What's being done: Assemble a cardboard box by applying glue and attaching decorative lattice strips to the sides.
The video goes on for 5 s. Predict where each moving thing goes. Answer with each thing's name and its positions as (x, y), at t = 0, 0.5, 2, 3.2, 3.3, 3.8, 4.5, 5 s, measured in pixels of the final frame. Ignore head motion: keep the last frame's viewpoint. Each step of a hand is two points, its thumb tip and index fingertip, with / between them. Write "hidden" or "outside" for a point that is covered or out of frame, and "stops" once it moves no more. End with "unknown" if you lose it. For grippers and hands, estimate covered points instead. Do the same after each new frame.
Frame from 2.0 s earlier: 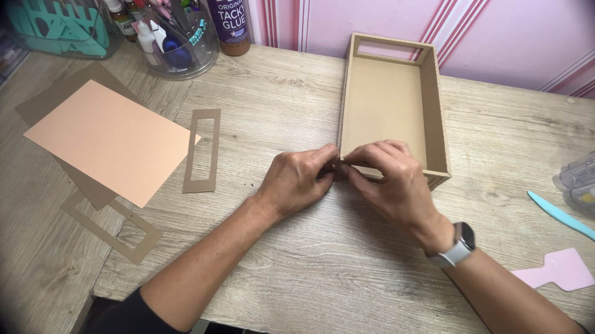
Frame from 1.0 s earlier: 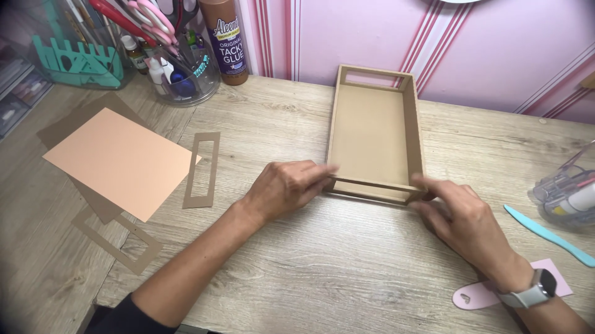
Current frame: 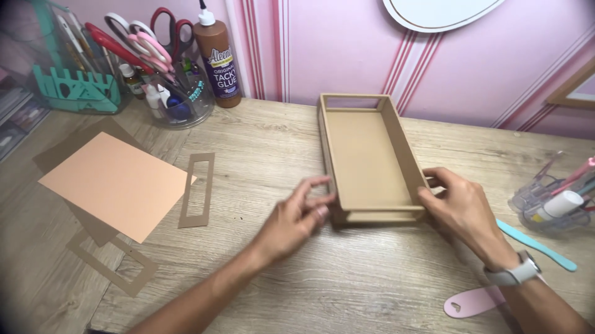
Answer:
brown cardboard tray with lattice side: (369, 158) (366, 186) (364, 169) stops
left hand: (327, 209)/(330, 179) (247, 144)/(257, 129) (296, 132)/(293, 125) (293, 132)/(291, 124) (294, 131)/(294, 121) (299, 134)/(295, 121) (288, 117)/(287, 121) (289, 123)/(293, 123)
right hand: (423, 190)/(421, 176) (487, 168)/(478, 159) (439, 132)/(427, 138) (433, 136)/(424, 139) (432, 136)/(424, 140) (429, 135)/(424, 140) (440, 134)/(423, 135) (445, 134)/(423, 137)

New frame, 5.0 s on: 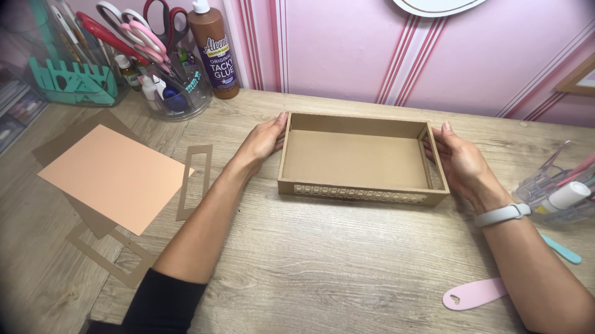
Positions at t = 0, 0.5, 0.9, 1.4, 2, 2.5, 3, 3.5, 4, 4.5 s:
brown cardboard tray with lattice side: (362, 160) (363, 160) (361, 161) (368, 148) (367, 132) (372, 131) (375, 128) (366, 128) (359, 131) (357, 131)
left hand: (285, 114)/(290, 114) (285, 123)/(288, 111) (267, 168)/(271, 148) (278, 178)/(276, 150) (269, 157)/(267, 123) (278, 153)/(269, 126) (283, 155)/(276, 130) (277, 146)/(253, 131) (271, 143)/(248, 132) (270, 146)/(247, 135)
right hand: (445, 124)/(423, 128) (450, 125)/(430, 126) (462, 187)/(452, 164) (465, 196)/(461, 169) (464, 180)/(471, 149) (455, 164)/(475, 139) (455, 155)/(463, 150) (450, 159)/(457, 153) (446, 158)/(456, 160) (445, 157)/(455, 162)

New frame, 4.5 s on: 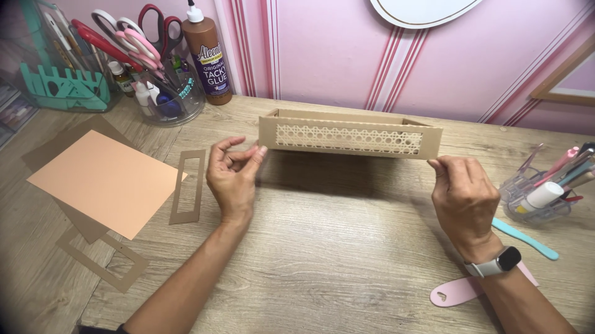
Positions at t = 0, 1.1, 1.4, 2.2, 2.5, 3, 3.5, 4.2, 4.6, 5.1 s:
brown cardboard tray with lattice side: (349, 135) (352, 149) (353, 149) (352, 145) (353, 146) (353, 147) (353, 147) (357, 163) (361, 166) (378, 153)
left hand: (265, 150)/(242, 140) (255, 178)/(258, 162) (268, 175)/(274, 170) (275, 178)/(278, 173) (275, 178)/(277, 172) (273, 176)/(276, 168) (272, 154)/(280, 149) (288, 126)/(281, 110) (373, 241)/(367, 216) (322, 202)/(342, 167)
right hand: (432, 159)/(442, 164) (436, 190)/(433, 186) (431, 192)/(434, 194) (426, 189)/(435, 188) (423, 190)/(436, 187) (428, 190)/(434, 189) (436, 164)/(424, 161) (428, 215)/(422, 215) (430, 207)/(429, 195) (419, 195)/(426, 184)

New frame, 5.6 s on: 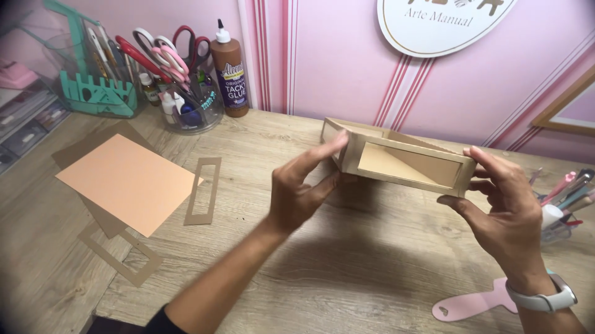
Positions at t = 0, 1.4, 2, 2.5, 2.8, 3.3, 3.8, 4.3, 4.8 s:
brown cardboard tray with lattice side: (395, 162) (387, 165) (384, 165) (381, 166) (377, 166) (376, 166) (373, 164) (375, 167) (396, 175)
left hand: (343, 174)/(340, 144) (362, 140)/(354, 107) (362, 116)/(370, 111) (361, 118)/(362, 109) (360, 116)/(361, 111) (357, 115)/(361, 112) (358, 114)/(361, 111) (358, 117)/(360, 111) (360, 121)/(367, 104)
right hand: (445, 202)/(476, 152) (382, 122)/(387, 119) (390, 123)/(385, 118) (389, 122)/(379, 114) (387, 121)/(375, 114) (387, 120)/(375, 118) (390, 122)/(371, 117) (394, 128)/(379, 118) (428, 170)/(432, 86)

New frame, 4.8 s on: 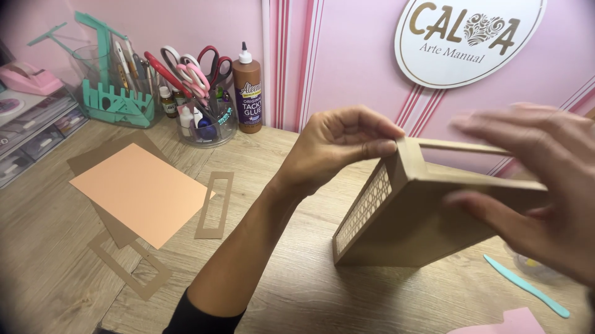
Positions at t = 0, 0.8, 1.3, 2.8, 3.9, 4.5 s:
brown cardboard tray with lattice side: (423, 204) (398, 213) (390, 216) (378, 215) (388, 215) (391, 214)
left hand: (389, 151)/(396, 134) (353, 263)/(364, 253) (344, 281)/(358, 261) (327, 277)/(345, 260) (341, 251)/(354, 258) (342, 259)/(351, 262)
right hand: (455, 202)/(462, 123) (378, 288)/(387, 249) (365, 280)/(368, 268) (352, 284)/(360, 272) stops

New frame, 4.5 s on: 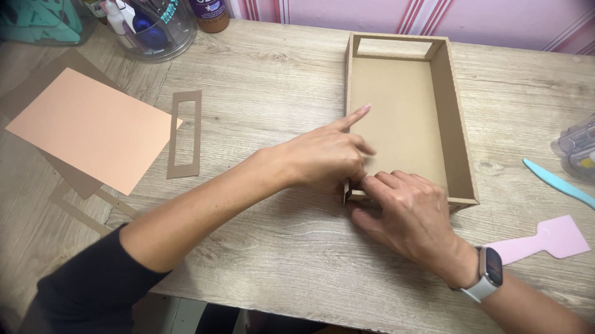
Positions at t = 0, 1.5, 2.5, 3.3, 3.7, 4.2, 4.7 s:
left hand: (343, 181)/(353, 184) (339, 199)/(356, 176) (345, 199)/(352, 187) (347, 194)/(348, 194) (339, 199)/(347, 192) (338, 201)/(347, 194) (345, 196)/(346, 197)
right hand: (357, 209)/(367, 195) (364, 199)/(357, 191) (357, 198)/(357, 193) (365, 207)/(363, 192) stops

